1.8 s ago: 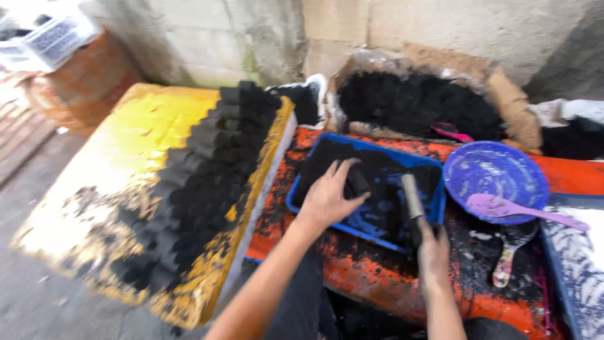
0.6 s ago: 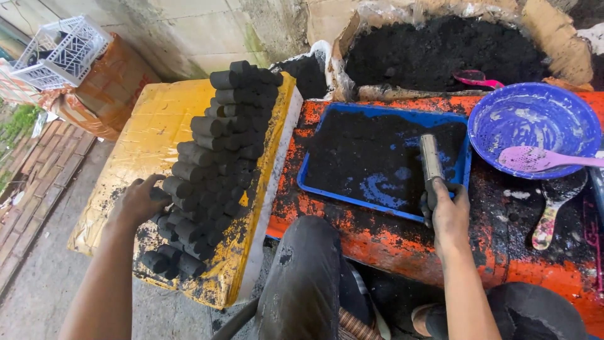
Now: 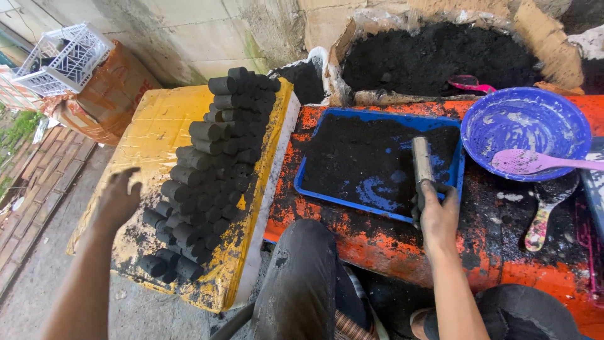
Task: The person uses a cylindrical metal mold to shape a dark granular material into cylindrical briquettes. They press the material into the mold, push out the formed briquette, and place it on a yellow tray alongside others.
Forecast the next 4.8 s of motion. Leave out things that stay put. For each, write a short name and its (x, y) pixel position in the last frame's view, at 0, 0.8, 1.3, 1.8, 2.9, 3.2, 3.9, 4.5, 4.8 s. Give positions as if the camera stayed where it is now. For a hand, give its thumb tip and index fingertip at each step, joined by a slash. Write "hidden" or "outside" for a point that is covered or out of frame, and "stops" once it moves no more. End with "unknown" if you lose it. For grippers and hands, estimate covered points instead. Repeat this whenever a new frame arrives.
cylindrical metal mold tube: (423, 161) (380, 160) (370, 158) (392, 192) (372, 173) (372, 172) (373, 172) (348, 141) (399, 148)
dark T-handled plunger: (424, 198) (406, 186) (423, 164) (451, 178) (430, 173) (427, 170) (431, 175) (451, 151) (416, 143)
left hand: (140, 182)/(139, 168) (398, 148)/(380, 135) (376, 134)/(376, 141) (425, 194)/(429, 171) (379, 166)/(377, 163) (378, 168)/(382, 166) (371, 164)/(381, 155) (354, 126)/(346, 117) (358, 144)/(342, 121)
right hand: (425, 182)/(431, 185) (410, 177)/(411, 172) (440, 158)/(458, 153) (486, 148)/(495, 148) (472, 147)/(494, 159) (458, 160)/(461, 164) (466, 151)/(462, 172) (443, 158)/(477, 148) (408, 158)/(416, 142)

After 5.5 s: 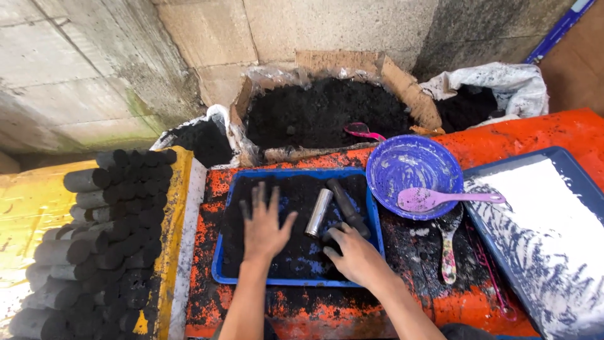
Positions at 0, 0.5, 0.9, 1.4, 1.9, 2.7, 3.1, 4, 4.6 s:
left hand: (297, 211)/(275, 185) (325, 239)/(324, 205) (304, 216)/(297, 219) (303, 214)/(293, 223) (291, 215)/(286, 218) (325, 264)/(316, 214) (302, 218)/(305, 195) (290, 220)/(279, 206) (331, 215)/(324, 182)
right hand: (322, 249)/(328, 232) (330, 242)/(332, 229) (334, 239)/(338, 227) (335, 238)/(340, 226) (339, 238)/(342, 220) (339, 239)/(341, 230) (339, 245)/(341, 225) (343, 249)/(343, 229) (339, 246)/(342, 225)

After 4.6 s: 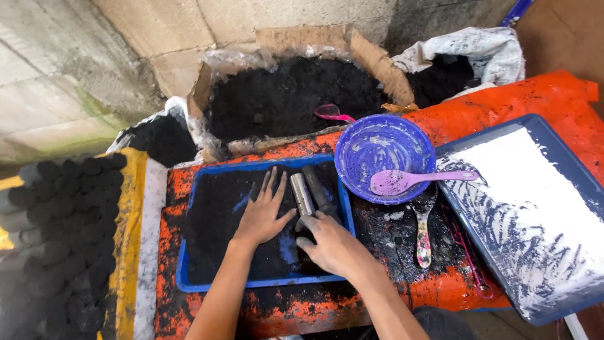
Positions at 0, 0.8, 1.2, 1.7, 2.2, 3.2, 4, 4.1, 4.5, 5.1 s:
left hand: (296, 209)/(287, 174) (251, 220)/(249, 227) (300, 225)/(298, 207) (263, 198)/(259, 200) (239, 230)/(226, 224) (276, 195)/(273, 199) (251, 208)/(253, 236) (259, 209)/(243, 203) (240, 217)/(239, 232) (278, 202)/(281, 183)
right hand: (300, 244)/(304, 220) (307, 252)/(308, 228) (310, 246)/(309, 226) (306, 246)/(305, 225) (304, 247)/(302, 225) (307, 243)/(307, 227) (311, 244)/(310, 223) (311, 244)/(310, 223) (311, 244)/(312, 221) (313, 240)/(313, 230)

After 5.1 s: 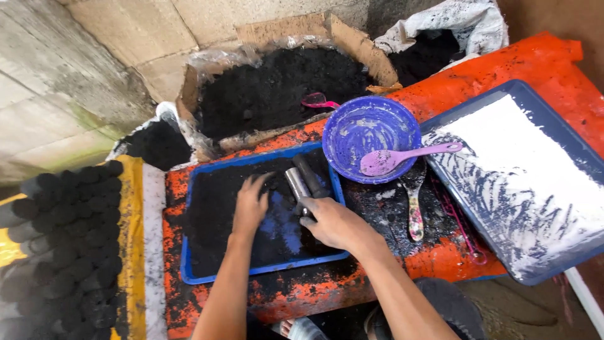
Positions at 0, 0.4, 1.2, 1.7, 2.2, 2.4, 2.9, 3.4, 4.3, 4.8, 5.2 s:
left hand: (269, 191)/(271, 173) (253, 194)/(256, 220) (286, 208)/(289, 197) (252, 227)/(239, 201) (278, 225)/(234, 199) (286, 193)/(238, 172) (260, 201)/(260, 202) (246, 210)/(245, 222) (302, 222)/(283, 179) (267, 181)/(268, 202) (223, 212)/(217, 207)

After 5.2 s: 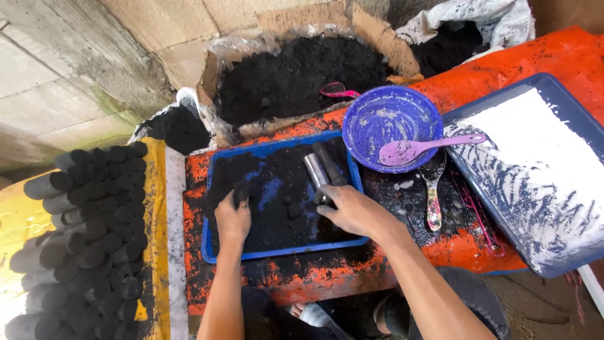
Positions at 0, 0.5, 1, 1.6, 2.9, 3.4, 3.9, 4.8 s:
left hand: (245, 195)/(239, 190) (267, 190)/(266, 200) (289, 187)/(281, 195) (304, 205)/(285, 187) (296, 186)/(298, 165) (299, 207)/(286, 181) (288, 200)/(287, 190) (295, 218)/(280, 206)
right hand: (324, 213)/(321, 197) (325, 210)/(321, 191) (325, 210)/(322, 193) (323, 210)/(321, 195) (318, 209)/(318, 196) (321, 213)/(319, 200) (327, 211)/(325, 197) (336, 218)/(334, 210)

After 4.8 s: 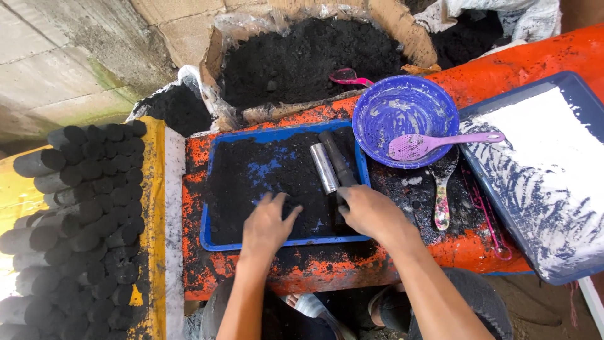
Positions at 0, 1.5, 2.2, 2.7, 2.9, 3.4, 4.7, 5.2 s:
cylindrical metal mold tube: (325, 168) (312, 165) (317, 166) stops
left hand: (300, 210)/(284, 197) (301, 194)/(302, 159) (269, 160)/(264, 168) (276, 177)/(272, 182) (287, 190)/(273, 178) (288, 189)/(290, 189) (284, 181)/(281, 196) (283, 183)/(282, 175)
right hand: (342, 212)/(340, 204) (303, 186)/(300, 178) (323, 228)/(320, 215) (310, 193)/(314, 188) (310, 193)/(314, 181) (312, 196)/(315, 179) (313, 195)/(316, 187) (313, 196)/(316, 189)

